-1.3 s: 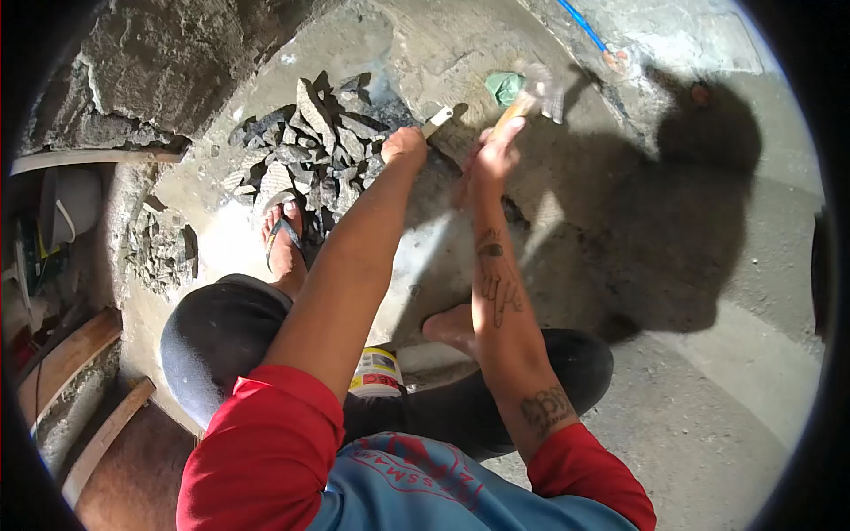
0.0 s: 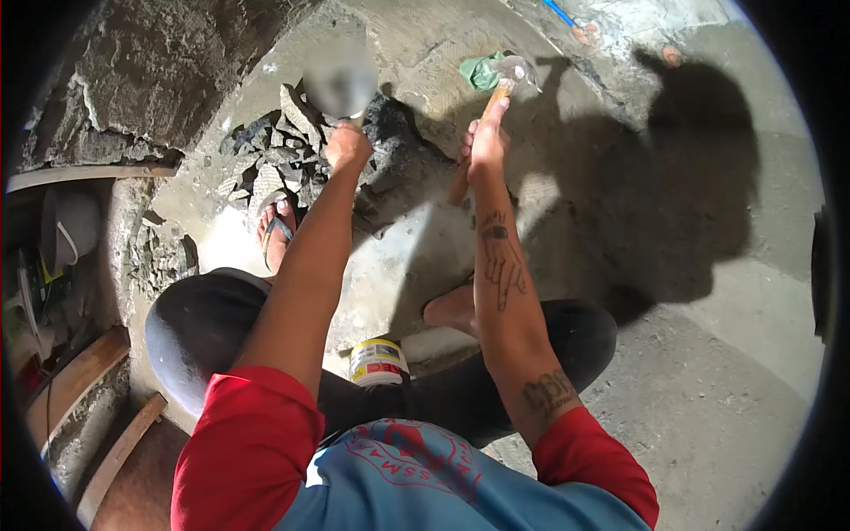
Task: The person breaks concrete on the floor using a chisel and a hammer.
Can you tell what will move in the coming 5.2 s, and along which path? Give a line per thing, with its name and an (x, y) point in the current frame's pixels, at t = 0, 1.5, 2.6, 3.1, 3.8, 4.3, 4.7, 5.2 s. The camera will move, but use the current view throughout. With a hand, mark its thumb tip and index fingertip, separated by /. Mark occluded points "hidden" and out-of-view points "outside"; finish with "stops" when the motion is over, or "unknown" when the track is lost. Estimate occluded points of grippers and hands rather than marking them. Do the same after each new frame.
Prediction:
claw hammer with wooden handle: (495, 105) (478, 143) (462, 154) (447, 160) (490, 134) (503, 128) (465, 162) (600, 94)
chisel with cream handle: (345, 123) (424, 145) (424, 144) (423, 146) (423, 145) (423, 145) (418, 146) (356, 149)
left hand: (350, 129)/(349, 136) (415, 155)/(409, 156) (412, 156)/(410, 157) (411, 158)/(408, 158) (411, 156)/(409, 157) (411, 156)/(409, 157) (407, 163)/(406, 162) (351, 173)/(337, 161)
right hand: (508, 100)/(476, 129) (484, 147)/(455, 173) (466, 150)/(444, 178) (453, 150)/(436, 185) (491, 142)/(460, 166) (495, 140)/(462, 159) (474, 152)/(451, 183) (599, 69)/(573, 98)

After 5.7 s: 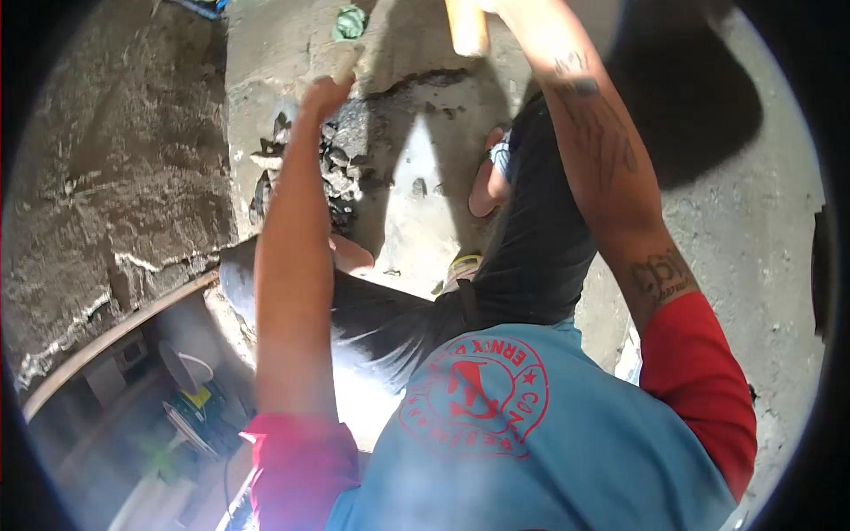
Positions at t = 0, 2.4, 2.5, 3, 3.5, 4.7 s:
claw hammer with wooden handle: hidden hidden hidden (404, 36) hidden outside
chisel with cream handle: hidden hidden hidden (381, 154) (376, 155) (213, 111)

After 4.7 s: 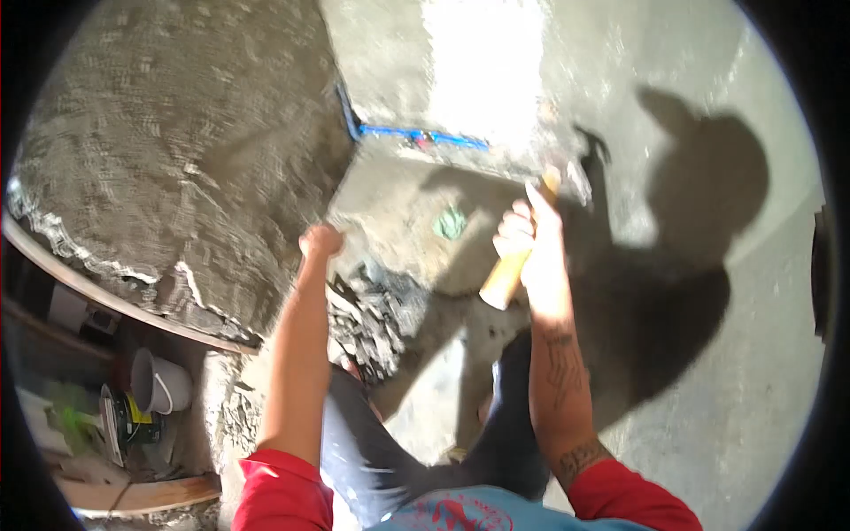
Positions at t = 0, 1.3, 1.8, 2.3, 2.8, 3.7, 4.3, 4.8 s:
claw hammer with wooden handle: (538, 212) (522, 204) (526, 207) (536, 203) (510, 206) (520, 209) stops
chisel with cream handle: (336, 235) (345, 265) (321, 260) (324, 267) stops
left hand: (346, 233)/(328, 232) (351, 259)/(337, 258) (330, 259)/(313, 267) (326, 267)/(309, 283) stops
right hand: (532, 185)/(535, 217) (514, 206)/(510, 209) (525, 209)/(515, 216) (531, 210)/(525, 219) (520, 214)/(507, 223) (517, 215)/(512, 224) stops

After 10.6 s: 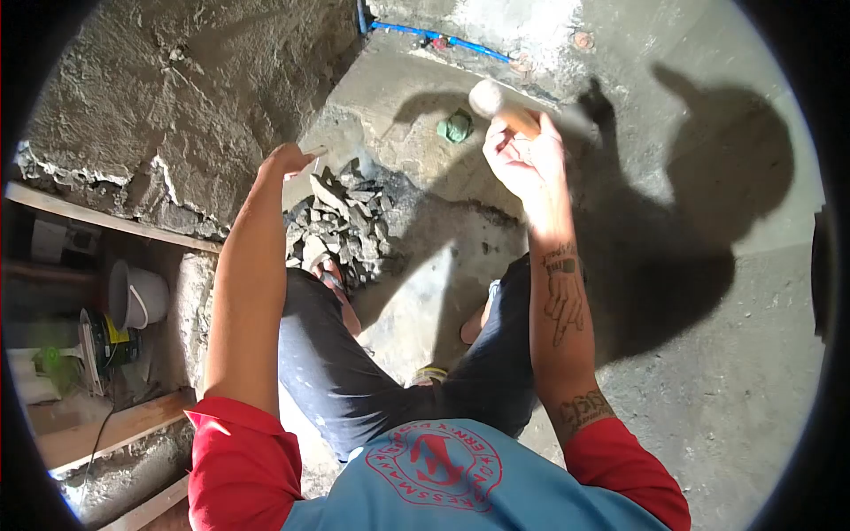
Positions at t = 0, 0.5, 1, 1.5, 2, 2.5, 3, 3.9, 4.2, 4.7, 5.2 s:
claw hammer with wooden handle: (514, 119) (503, 181) (465, 203) (449, 204) (454, 181) (465, 162) (442, 199) (458, 173) (451, 183) (470, 161) (464, 167)
chisel with cream handle: (312, 155) (409, 183) (440, 199) (436, 193) (438, 194) (439, 196) (440, 195) (440, 196) (438, 202) (439, 224) (429, 187)
left hand: (317, 161)/(296, 170) (407, 191)/(397, 189) (439, 209)/(432, 211) (440, 199)/(433, 208) (441, 201)/(433, 210) (443, 203)/(435, 210) (443, 204)/(435, 211) (444, 204)/(437, 211) (443, 211)/(437, 217) (439, 234)/(433, 236) (431, 198)/(419, 205)
right hand: (533, 116)/(515, 116) (502, 162)/(493, 188) (468, 195)/(461, 221) (454, 191)/(446, 214) (457, 177)/(448, 206) (463, 169)/(450, 194) (457, 175)/(446, 201) (462, 173)/(446, 200) (455, 171)/(449, 201) (480, 154)/(463, 181) (470, 162)/(458, 186)

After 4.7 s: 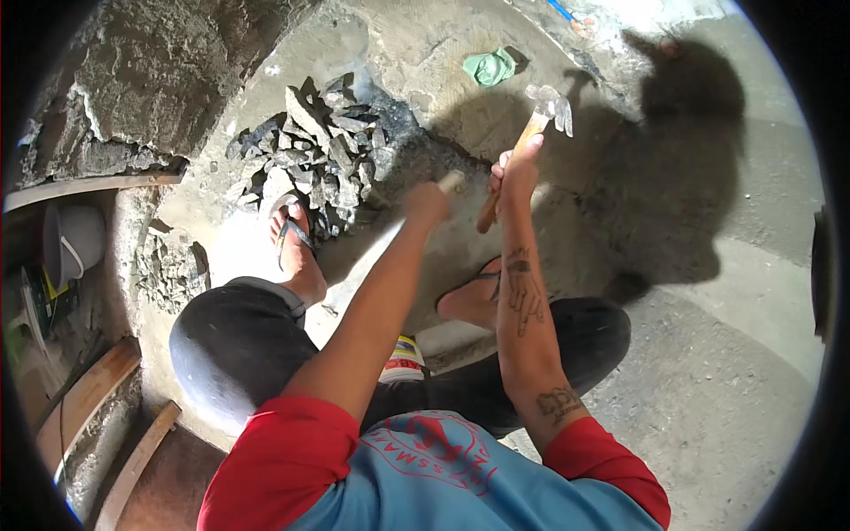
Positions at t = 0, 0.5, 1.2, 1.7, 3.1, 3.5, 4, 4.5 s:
claw hammer with wooden handle: (526, 141) (514, 143) (496, 150) (498, 144) (514, 135) (524, 120) stops
chisel with cream handle: (445, 185) (446, 140) (433, 137) (449, 141) stops
left hand: (443, 198)/(432, 196) (446, 155)/(427, 158) stops
right hand: (543, 138)/(507, 161) (525, 142)/(497, 163) (505, 146)/(481, 170) (506, 149)/(477, 168) (514, 136)/(486, 154) (522, 126)/(491, 147) (525, 131)/(490, 146) (527, 131)/(492, 152)

